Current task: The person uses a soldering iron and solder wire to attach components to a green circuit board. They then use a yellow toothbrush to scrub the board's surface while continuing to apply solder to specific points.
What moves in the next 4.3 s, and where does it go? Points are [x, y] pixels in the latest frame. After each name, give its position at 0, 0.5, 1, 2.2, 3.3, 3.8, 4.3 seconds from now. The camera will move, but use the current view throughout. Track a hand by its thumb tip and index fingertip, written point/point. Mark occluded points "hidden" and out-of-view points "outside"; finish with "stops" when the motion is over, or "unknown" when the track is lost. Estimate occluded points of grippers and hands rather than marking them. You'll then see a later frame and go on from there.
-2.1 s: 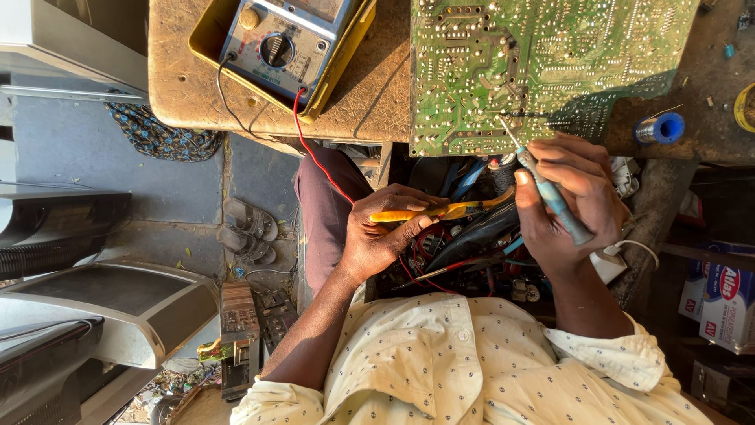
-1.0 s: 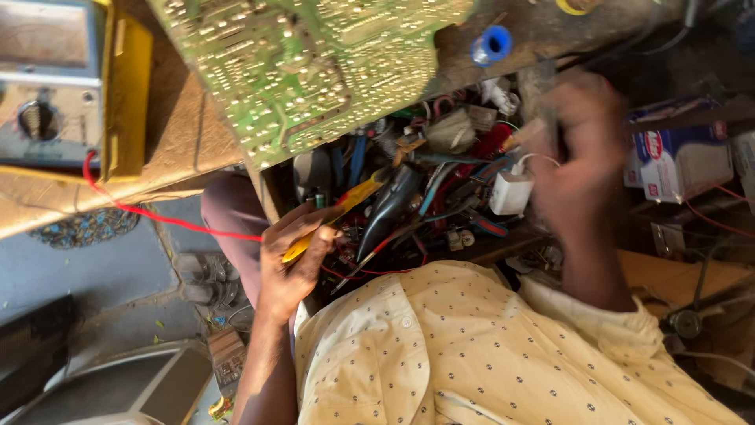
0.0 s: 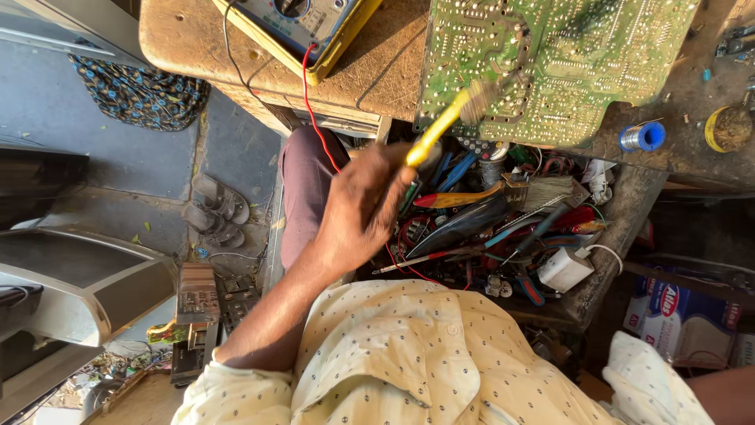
yellow toothbrush: [434, 133] [416, 91] [419, 73] [422, 76] [433, 84] [436, 85] [440, 85]
soldering iron: hidden [671, 147] [650, 122] [677, 105] [666, 114] stops
left hand: [409, 172]/[420, 151] [407, 135]/[402, 84] [408, 115]/[400, 62] [416, 115]/[406, 65] [425, 124]/[416, 74] [428, 126]/[419, 76] [431, 126]/[423, 76]
right hand: [745, 194]/[741, 190] [752, 168]/[734, 168] [720, 137]/[709, 141] [714, 106]/[706, 101] [708, 117]/[690, 117] [702, 124]/[692, 131] [718, 133]/[715, 96]

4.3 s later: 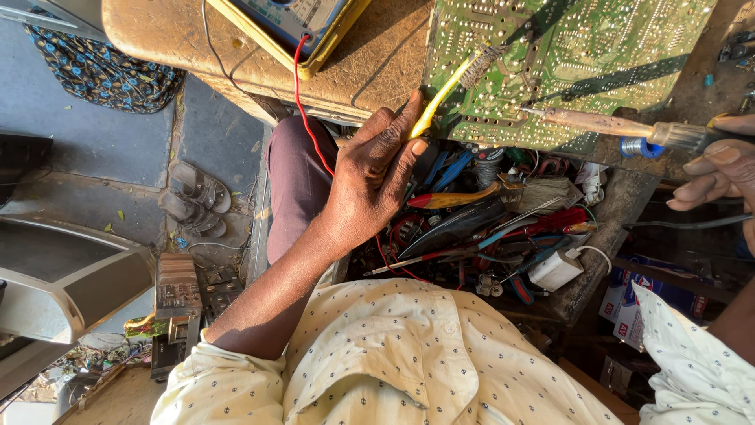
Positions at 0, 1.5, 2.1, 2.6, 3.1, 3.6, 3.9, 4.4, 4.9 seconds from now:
yellow toothbrush: [435, 104] [437, 110] [451, 114] [499, 136] [525, 153] [543, 137] [564, 217] [455, 62] [445, 60]
soldering iron: [658, 133] [650, 143] [641, 154] [639, 165] [642, 177] [701, 156] [738, 144] [696, 150] [698, 150]
left hand: [424, 148]/[418, 93] [426, 150]/[418, 96] [436, 158]/[433, 99] [477, 183]/[491, 130] [482, 208]/[517, 146] [503, 209]/[542, 135] [532, 242]/[564, 205] [464, 125]/[443, 60] [459, 123]/[439, 59]
right hand: [716, 155]/[713, 115] [703, 158]/[708, 143] [687, 169]/[691, 158] [682, 180]/[688, 171] [680, 188]/[684, 180] outside outside outside outside

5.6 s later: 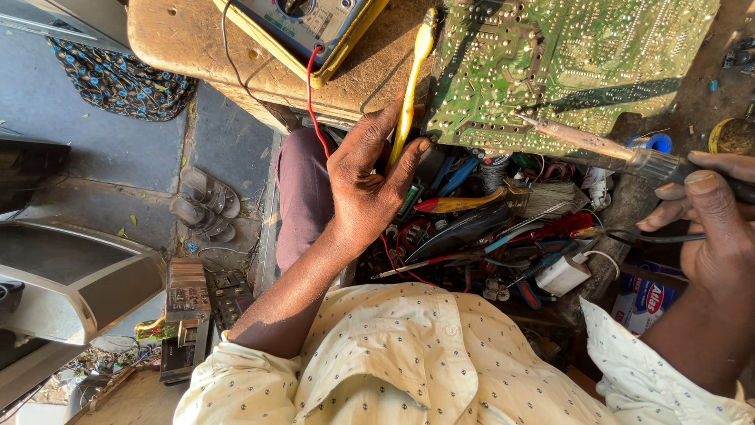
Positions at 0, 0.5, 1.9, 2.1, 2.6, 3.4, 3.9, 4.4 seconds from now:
soldering iron: [641, 159] [650, 140] [639, 145] [632, 148] [626, 154] [613, 155] [615, 150] [628, 140]
right hand: [702, 178]/[697, 170] [709, 162]/[714, 147] [689, 164]/[686, 139] [679, 168]/[676, 147] [664, 172]/[662, 152] [645, 175]/[649, 156] [651, 166]/[657, 153] [663, 154]/[667, 136]

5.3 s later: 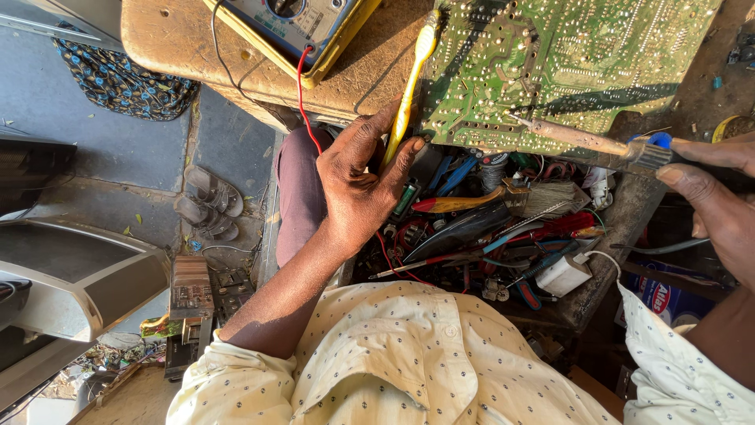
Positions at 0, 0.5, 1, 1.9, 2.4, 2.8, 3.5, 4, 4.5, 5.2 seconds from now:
yellow toothbrush: [408, 94] [407, 99] [406, 105] [468, 154] [485, 163] [489, 189] [398, 117] [388, 98] [486, 241] [486, 244]
soldering iron: [635, 152] [634, 156] [628, 162] [620, 178] [617, 183] [636, 182] [665, 181] [662, 169] [729, 200] [701, 214]
green circuit board: [564, 61] [564, 61] [564, 61] [564, 61] [564, 61] [564, 61] [564, 61] [564, 61] [564, 61] [568, 95]
left hand: [420, 145]/[399, 98] [419, 148]/[396, 102] [413, 152]/[391, 104] [448, 195]/[451, 144] [444, 216]/[468, 158] [450, 242]/[478, 185] [427, 183]/[387, 117] [405, 147]/[378, 102] [450, 253]/[475, 226] [440, 177]/[432, 161]
right hand: [666, 170]/[671, 150] [667, 172]/[672, 151] [663, 176]/[664, 157] [648, 192]/[653, 176] [643, 200]/[649, 183] [733, 254]/[732, 251] [723, 214]/[730, 197] [730, 201]/[721, 194] outside/[738, 273] [749, 264]/[736, 265]

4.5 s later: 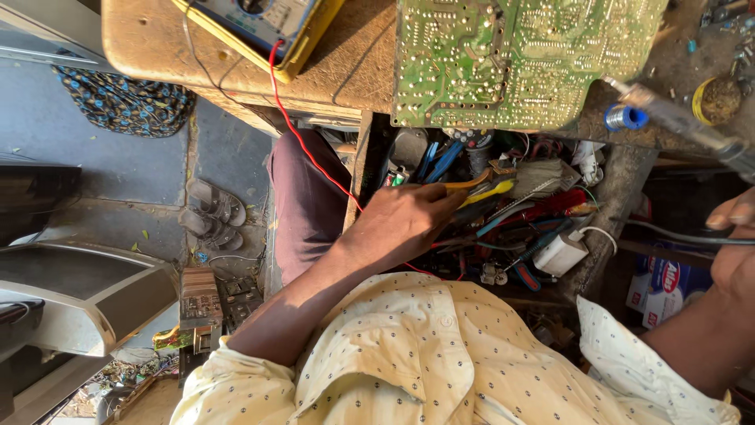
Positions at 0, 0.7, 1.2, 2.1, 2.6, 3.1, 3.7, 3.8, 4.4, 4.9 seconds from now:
soldering iron: [725, 148] [697, 164] [709, 171] [635, 161] [625, 157] [628, 152] [653, 118] [652, 111] [650, 124] [634, 142]
green circuit board: [525, 42] [541, 40] [537, 58] [524, 56] [523, 55] [523, 55] [516, 46] [516, 46] [514, 49] [513, 52]
left hand: [440, 219]/[463, 189] [420, 137]/[412, 124] [430, 172]/[428, 172] [393, 119]/[457, 111] [391, 121]/[456, 112] [394, 123]/[447, 112] [390, 124]/[437, 115] [388, 121]/[436, 106] [388, 123]/[446, 104] [387, 122]/[452, 106]
right hand: outside/[741, 221] [751, 210]/[738, 212] outside/[737, 229] [694, 177]/[691, 180] [685, 171]/[681, 174] [683, 165]/[685, 164] [679, 120]/[684, 104] [676, 115]/[679, 102] [672, 123]/[676, 110] [671, 148]/[682, 133]

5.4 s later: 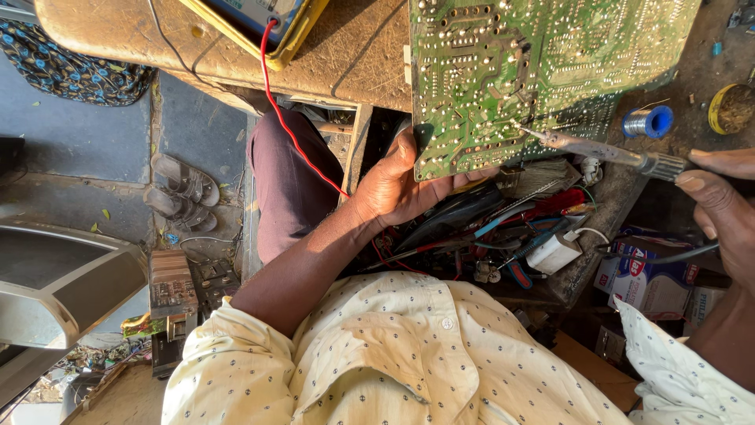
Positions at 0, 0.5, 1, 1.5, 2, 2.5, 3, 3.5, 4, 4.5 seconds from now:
soldering iron: [646, 163] [634, 176] [626, 190] [640, 167] [653, 146] [654, 146] [652, 156] [648, 169] [635, 187] [638, 198]
green circuit board: [546, 61] [548, 68] [551, 72] [550, 68] [548, 70] [550, 71] [549, 73] [551, 78] [552, 84] [557, 87]
left hand: [404, 142]/[448, 133] [404, 152]/[458, 127] [405, 152]/[447, 134] [404, 148]/[453, 130] [401, 143]/[454, 129] [399, 145]/[457, 130] [405, 152]/[446, 134] [408, 159]/[432, 141] [412, 163]/[416, 160] [412, 164]/[424, 162]
right hand: [693, 174]/[696, 157] [673, 191]/[686, 179] [661, 212]/[675, 202] [676, 184]/[688, 172] [690, 151]/[697, 140] [693, 153]/[697, 140] [691, 174]/[698, 163] [692, 189]/[702, 179] [674, 210]/[681, 198] [681, 218]/[686, 201]

